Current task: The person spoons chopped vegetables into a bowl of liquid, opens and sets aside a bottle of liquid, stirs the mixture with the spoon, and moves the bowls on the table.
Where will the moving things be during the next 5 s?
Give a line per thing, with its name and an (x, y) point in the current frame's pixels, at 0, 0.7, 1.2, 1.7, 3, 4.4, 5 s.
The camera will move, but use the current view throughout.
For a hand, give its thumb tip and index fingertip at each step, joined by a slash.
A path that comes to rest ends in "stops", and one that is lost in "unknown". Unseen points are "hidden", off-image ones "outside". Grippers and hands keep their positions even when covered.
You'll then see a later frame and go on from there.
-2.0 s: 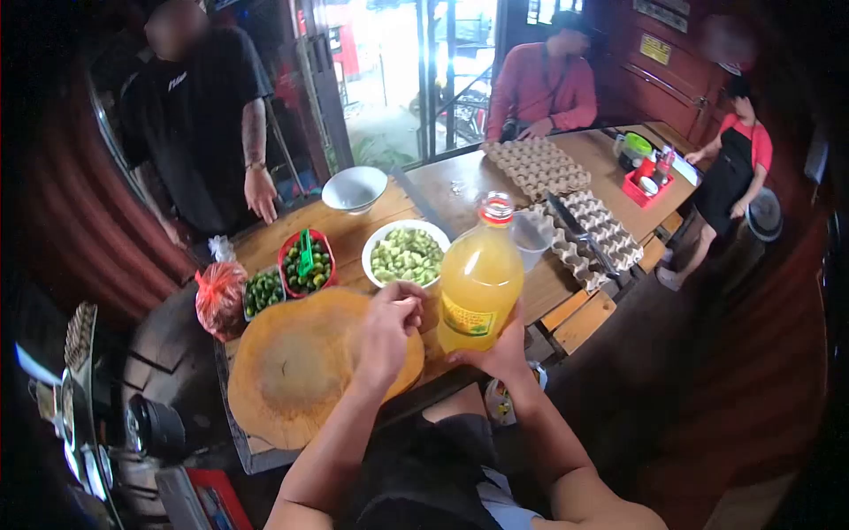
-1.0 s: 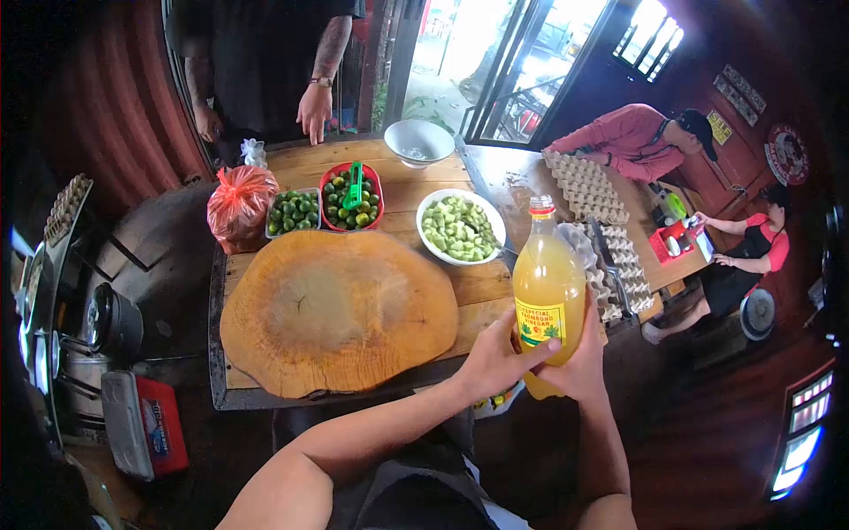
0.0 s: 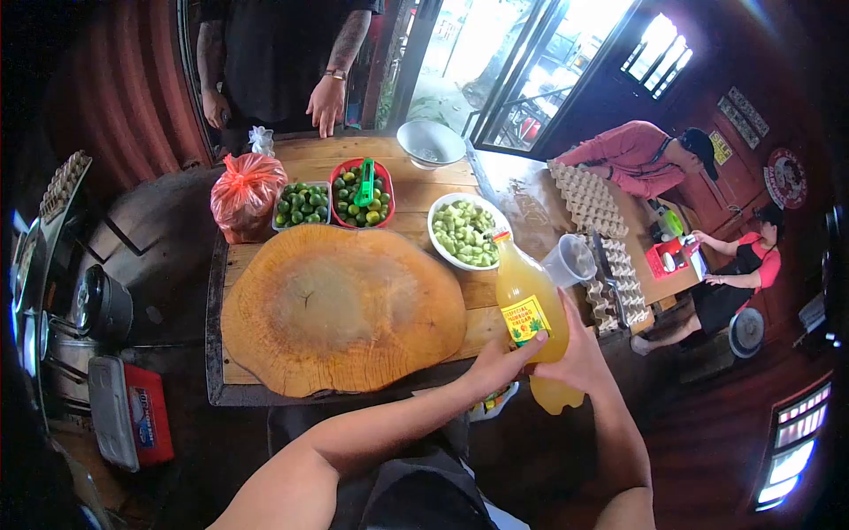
large plastic bottle of yellow vinegar: (535, 319) (534, 321) (534, 321) (536, 322) (533, 295) (542, 266) (544, 264)
left hand: (543, 333)/(541, 334) (543, 332)/(541, 344) (544, 333)/(540, 350) (543, 334)/(539, 351) (543, 316)/(529, 307) (632, 230)/(639, 202) (640, 232)/(623, 194)
right hand: (539, 366)/(564, 288) (537, 369)/(563, 289) (538, 370)/(563, 290) (538, 372)/(565, 291) (520, 347)/(564, 268) (497, 308)/(583, 277) (500, 308)/(581, 275)

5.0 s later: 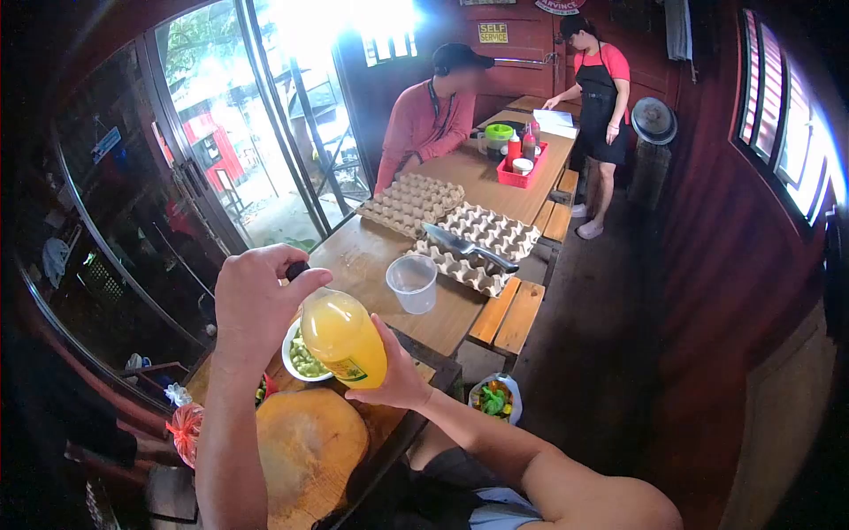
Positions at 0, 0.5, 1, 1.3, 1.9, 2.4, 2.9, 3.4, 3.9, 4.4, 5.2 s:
large plastic bottle of yellow vinegar: (342, 338) (343, 340) (352, 333) (360, 333) (361, 334) (365, 338) (356, 343) (353, 341) (353, 344) (346, 347) (346, 347)
black bottle cap: (297, 272) (299, 277) (313, 268) (320, 268) (322, 265) (326, 261) (311, 273) (312, 270) (309, 274) (321, 266) (322, 267)
left hand: (324, 277)/(292, 265) (310, 293)/(314, 259) (302, 287)/(275, 244) (303, 288)/(279, 246) (314, 279)/(282, 248) (332, 248)/(318, 266) (330, 253)/(324, 282) (331, 264)/(332, 282) (313, 270)/(326, 288) (311, 267)/(324, 294) (313, 273)/(323, 304)
right hand: (349, 393)/(378, 314) (349, 396)/(377, 314) (349, 396)/(376, 316) (347, 398)/(373, 318) (349, 398)/(373, 318) (349, 395)/(373, 318) (348, 396)/(372, 322) (346, 398)/(365, 320) (342, 399)/(353, 329) stops

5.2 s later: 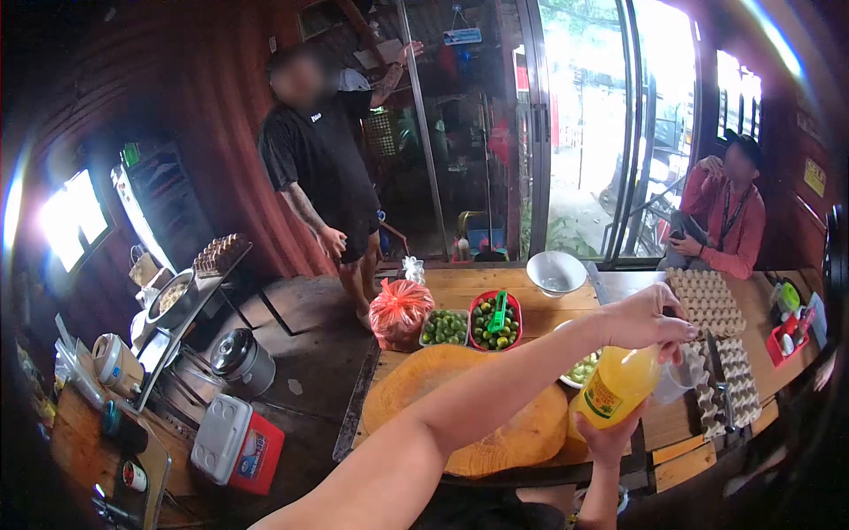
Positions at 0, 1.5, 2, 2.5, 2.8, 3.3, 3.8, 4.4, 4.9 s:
large plastic bottle of yellow vinegar: (620, 382) (618, 382) (698, 313) (667, 282) (660, 290) stops
black bottle cap: (669, 313) hidden hidden hidden hidden hidden (685, 230) stops
left hand: (692, 326)/(673, 351) (611, 427)/(611, 311) (335, 369)/(330, 356) (333, 398)/(325, 386) (346, 399)/(336, 384) (344, 400)/(336, 387) (344, 402)/(331, 388) stops
right hand: (579, 418)/(642, 378) (616, 323)/(650, 329) (717, 162)/(727, 173) (678, 211)/(685, 215) (667, 220)/(679, 226) (665, 228)/(681, 226) (628, 416)/(643, 405) (603, 430)/(622, 418) (601, 424)/(620, 410)

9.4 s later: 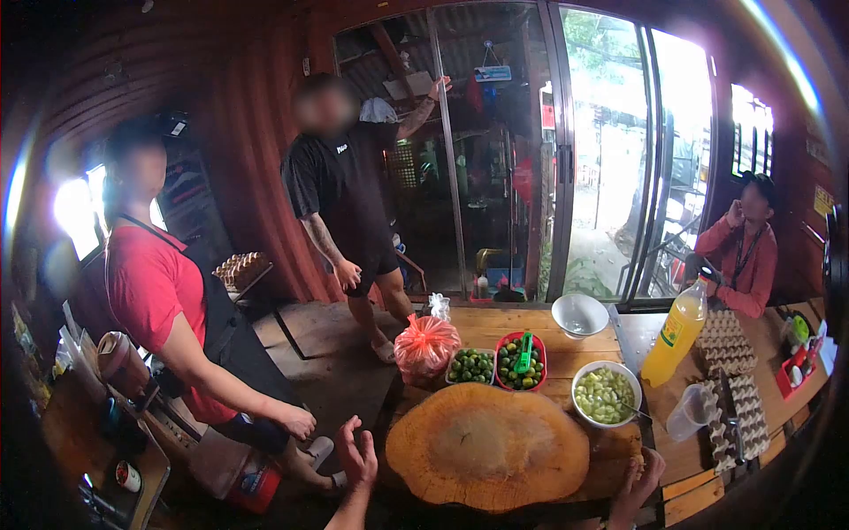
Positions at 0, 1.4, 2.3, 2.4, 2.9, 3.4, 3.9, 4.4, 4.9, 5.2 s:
metal spoon: (639, 413) (623, 391) (629, 375) (624, 381) (633, 397) (604, 401) (630, 407) (608, 395) (606, 403) (614, 408)
left hand: (368, 432)/(354, 419) (356, 428)/(351, 414) stops
right hand: (636, 459)/(644, 450) (630, 394)/(634, 389) (640, 383)/(639, 380) (637, 381)/(635, 378) (652, 389)/(649, 394) (619, 404)/(619, 402) (650, 399)/(650, 401) (629, 401)/(629, 400) (624, 405)/(624, 404) (634, 411)/(636, 408)

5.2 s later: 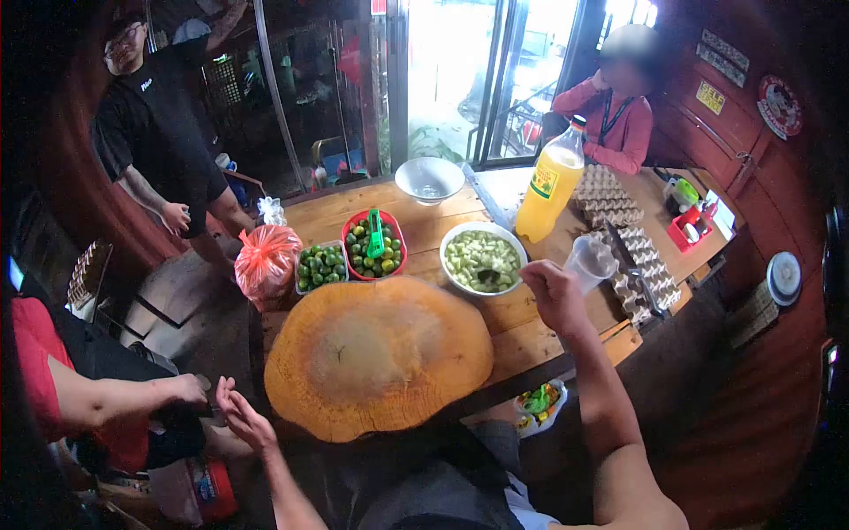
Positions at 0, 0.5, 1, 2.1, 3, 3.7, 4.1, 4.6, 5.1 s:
metal spoon: (501, 276) (491, 254) (508, 246) (486, 286) (499, 256) (505, 237) (504, 248) (503, 260) (500, 255)
right hand: (527, 275)/(529, 271) (517, 254)/(515, 254) (536, 240)/(534, 243) (519, 245)/(517, 247) (511, 251)/(516, 252) (534, 244)/(530, 240) (539, 251)/(533, 245) (530, 261)/(523, 259) (536, 256)/(528, 254)

